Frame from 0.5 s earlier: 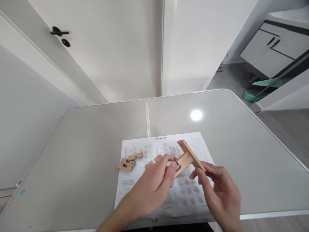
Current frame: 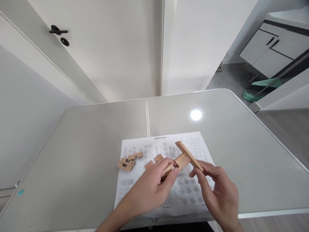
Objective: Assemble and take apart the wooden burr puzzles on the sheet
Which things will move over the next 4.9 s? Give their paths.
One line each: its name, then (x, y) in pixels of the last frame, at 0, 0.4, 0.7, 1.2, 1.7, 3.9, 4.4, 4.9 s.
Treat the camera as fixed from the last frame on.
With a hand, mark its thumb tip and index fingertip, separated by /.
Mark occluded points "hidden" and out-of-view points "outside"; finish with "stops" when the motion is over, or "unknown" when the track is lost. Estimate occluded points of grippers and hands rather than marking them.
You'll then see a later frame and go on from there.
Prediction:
dark wooden slotted plank: (179, 163) (177, 164) (176, 164) (177, 161) (177, 163) (158, 148) (149, 151) (151, 158)
dark wooden plank marked 2: (189, 155) (187, 157) (185, 158) (178, 164) (179, 164) (154, 150) (145, 152) (145, 157)
dark wooden notched plank: (154, 160) (154, 160) (154, 160) (154, 160) (154, 160) hidden (155, 164) (165, 157)
left hand: (179, 168)/(174, 180) (178, 166)/(173, 179) (178, 167)/(171, 179) (179, 166)/(178, 176) (179, 169)/(179, 180) (150, 155)/(149, 162) (141, 155)/(139, 162) (141, 156)/(141, 162)
right hand: (198, 170)/(197, 170) (196, 172)/(194, 170) (194, 173)/(192, 171) (187, 176)/(185, 174) (185, 174)/(182, 172) unknown

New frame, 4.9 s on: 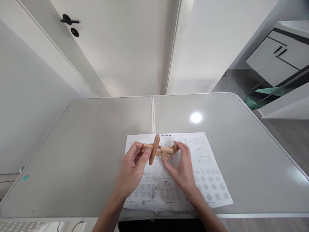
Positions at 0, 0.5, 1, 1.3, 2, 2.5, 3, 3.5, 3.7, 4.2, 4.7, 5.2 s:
dark wooden slotted plank: (160, 151) (168, 157) (175, 159) (175, 158) (173, 158) (174, 160) (201, 140) (207, 135) (208, 136) (210, 135) stops
dark wooden plank marked 2: (154, 150) (171, 167) (166, 159) (167, 158) (167, 158) (168, 159) (195, 137) (202, 132) (204, 132) (207, 132) stops
dark wooden notched plank: (171, 151) (180, 149) (172, 164) (170, 163) (167, 166) (168, 168) (194, 142) (203, 138) (204, 137) (206, 136) stops
left hand: (150, 148)/(149, 154) (163, 154)/(165, 159) (165, 157)/(167, 161) (166, 155)/(167, 157) (160, 154)/(164, 151) (160, 152)/(166, 153) (154, 151)/(157, 152) (152, 157)/(157, 157) (149, 160)/(156, 159) (145, 160)/(154, 160) (132, 154)/(127, 148) (141, 157)/(137, 149)
right hand: (165, 157)/(174, 142) (179, 162)/(188, 138) (170, 176)/(179, 147) (168, 176)/(176, 147) (164, 177)/(170, 150) (165, 180)/(171, 152) (192, 146)/(201, 136) (197, 139)/(208, 131) (198, 138)/(210, 131) (202, 137)/(213, 131) (200, 138)/(201, 133) (166, 148)/(164, 147)

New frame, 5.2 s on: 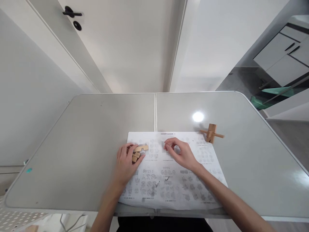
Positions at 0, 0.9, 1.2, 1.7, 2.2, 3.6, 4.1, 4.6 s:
light wooden notched bar: (141, 148) (142, 145) (151, 146) (165, 144) (167, 139) (164, 141) stops
light wooden notched bar: (137, 155) (137, 150) (144, 151) (157, 148) (155, 148) (150, 150) stops
light wooden notched bar: (135, 159) (135, 155) (143, 156) (155, 153) (153, 152) (145, 159) stops
left hand: (142, 154)/(138, 146) (141, 149)/(137, 146) (148, 150)/(145, 146) (161, 148)/(160, 143) (160, 148)/(158, 143) (143, 160)/(141, 157) (139, 157)/(140, 155) (148, 152)/(146, 149)
right hand: (168, 146)/(165, 145) (173, 148)/(172, 139) (171, 147)/(168, 141) (167, 147)/(165, 146) (172, 137)/(170, 140) (170, 139)/(168, 142) stops

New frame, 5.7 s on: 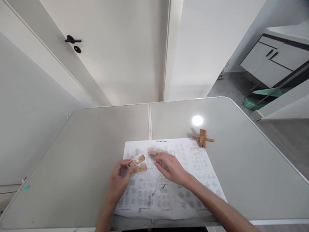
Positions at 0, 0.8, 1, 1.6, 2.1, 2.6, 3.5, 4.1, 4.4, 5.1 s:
light wooden notched bar: (155, 153) (155, 153) (155, 153) (155, 153) (155, 153) (155, 153) (156, 152) (157, 153) (157, 158) (153, 165)
light wooden notched bar: (137, 161) (149, 167) (150, 166) (152, 177) (151, 174) (152, 173) (146, 168) (139, 165) (141, 166) (141, 168)
light wooden notched bar: (140, 169) (137, 170) (137, 170) (153, 177) (155, 178) (155, 182) (150, 175) (143, 171) (145, 171) (146, 171)
left hand: (134, 166)/(131, 163) (136, 173)/(136, 166) (135, 173)/(135, 170) (147, 171)/(152, 171) (146, 169)/(154, 169) (150, 170)/(154, 168) (144, 164)/(148, 164) (143, 167)/(143, 159) (149, 172)/(145, 160) (153, 172)/(146, 159)
right hand: (156, 163)/(154, 163) (153, 166)/(151, 164) (154, 164)/(151, 163) (156, 175)/(155, 170) (156, 174)/(155, 168) (155, 175)/(155, 169) (161, 155)/(160, 153) (160, 155)/(158, 153) (161, 158)/(157, 156) (152, 170)/(151, 167)

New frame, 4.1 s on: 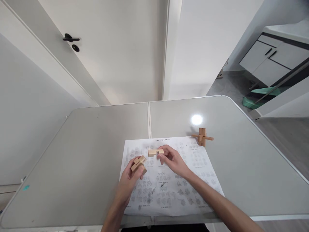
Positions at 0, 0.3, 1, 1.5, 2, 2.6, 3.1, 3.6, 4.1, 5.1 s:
light wooden notched bar: (156, 152) (156, 157) (153, 163) (151, 164) (152, 166) (154, 163) (151, 164) (153, 165) (173, 135) (187, 134)
light wooden notched bar: (138, 164) (141, 165) (141, 167) (142, 166) (147, 167) (150, 168) (146, 166) (149, 166) (174, 133) (189, 133)
light wooden notched bar: (142, 169) (144, 170) (146, 169) (147, 170) (151, 172) (153, 172) (151, 172) (152, 170) (171, 132) (186, 131)
left hand: (142, 165)/(142, 158) (149, 171)/(144, 159) (153, 171)/(146, 158) (152, 172)/(145, 158) (155, 174)/(150, 158) (156, 173)/(155, 158) (155, 174)/(152, 158) (152, 171)/(154, 157) (143, 157)/(142, 149) (141, 155)/(142, 152)
right hand: (159, 154)/(157, 152) (160, 156)/(156, 155) (151, 169)/(150, 165) (154, 167)/(150, 164) (154, 167)/(155, 162) (154, 171)/(150, 161) (154, 164)/(151, 165) (155, 163)/(154, 166) (174, 137)/(172, 140) (187, 133)/(187, 136)

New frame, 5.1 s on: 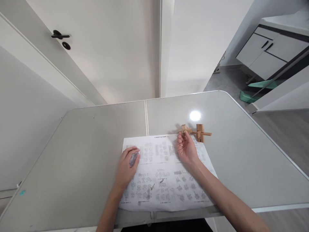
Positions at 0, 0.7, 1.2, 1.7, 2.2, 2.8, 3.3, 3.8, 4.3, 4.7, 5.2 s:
left hand: (138, 155)/(140, 152) (137, 151)/(139, 148) (130, 135)/(131, 135) (129, 136)/(130, 136) (128, 135)/(130, 136) (128, 135)/(129, 136) (127, 135)/(129, 136) stops
right hand: (184, 130)/(184, 134) (168, 139)/(168, 142) (166, 139)/(165, 143) stops

